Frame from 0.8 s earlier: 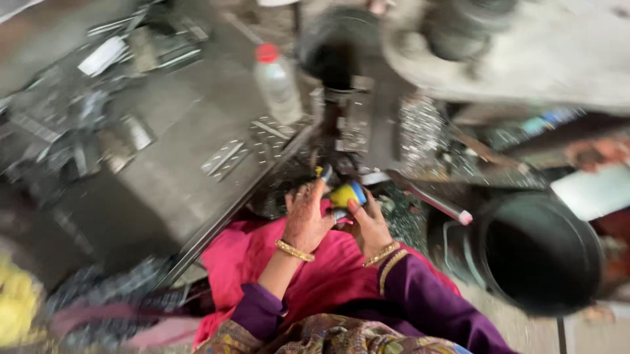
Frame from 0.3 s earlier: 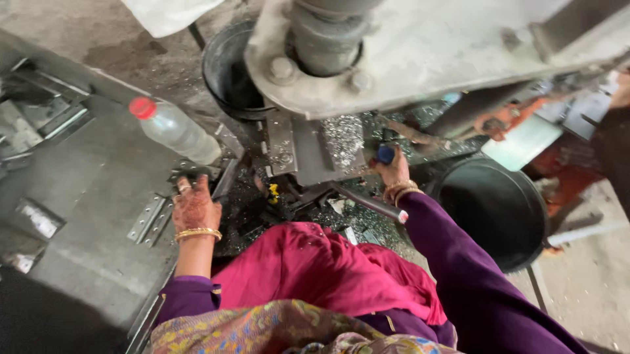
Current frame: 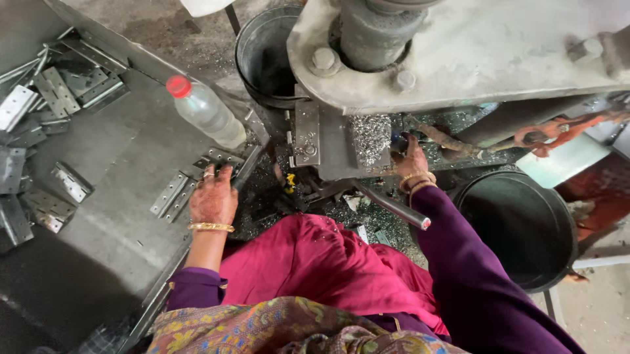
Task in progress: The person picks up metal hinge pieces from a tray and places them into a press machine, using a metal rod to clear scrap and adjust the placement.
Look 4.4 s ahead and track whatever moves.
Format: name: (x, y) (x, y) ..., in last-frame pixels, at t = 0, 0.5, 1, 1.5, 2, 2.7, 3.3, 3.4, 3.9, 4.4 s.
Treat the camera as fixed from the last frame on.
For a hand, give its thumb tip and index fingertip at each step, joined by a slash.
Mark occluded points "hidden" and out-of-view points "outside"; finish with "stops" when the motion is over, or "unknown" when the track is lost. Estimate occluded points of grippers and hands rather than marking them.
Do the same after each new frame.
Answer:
bunch of metal hinges: (202, 177) (191, 173) (206, 168) (195, 175) (186, 196) (191, 204) (194, 203) (178, 154) hidden hidden
left hand: (232, 189)/(225, 167) (172, 158)/(168, 148) (212, 180)/(214, 156) (218, 144)/(211, 143) (199, 212)/(169, 184) (204, 216)/(175, 194) (188, 213)/(180, 200) (177, 158)/(168, 144) unknown
right hand: (395, 153)/(411, 134) (381, 215)/(388, 192) (373, 205)/(383, 192) (375, 203)/(385, 195) (380, 206)/(391, 198) (389, 211)/(399, 202) (387, 210)/(399, 202) (386, 210)/(398, 203) (381, 209)/(394, 206) (387, 205)/(398, 197)

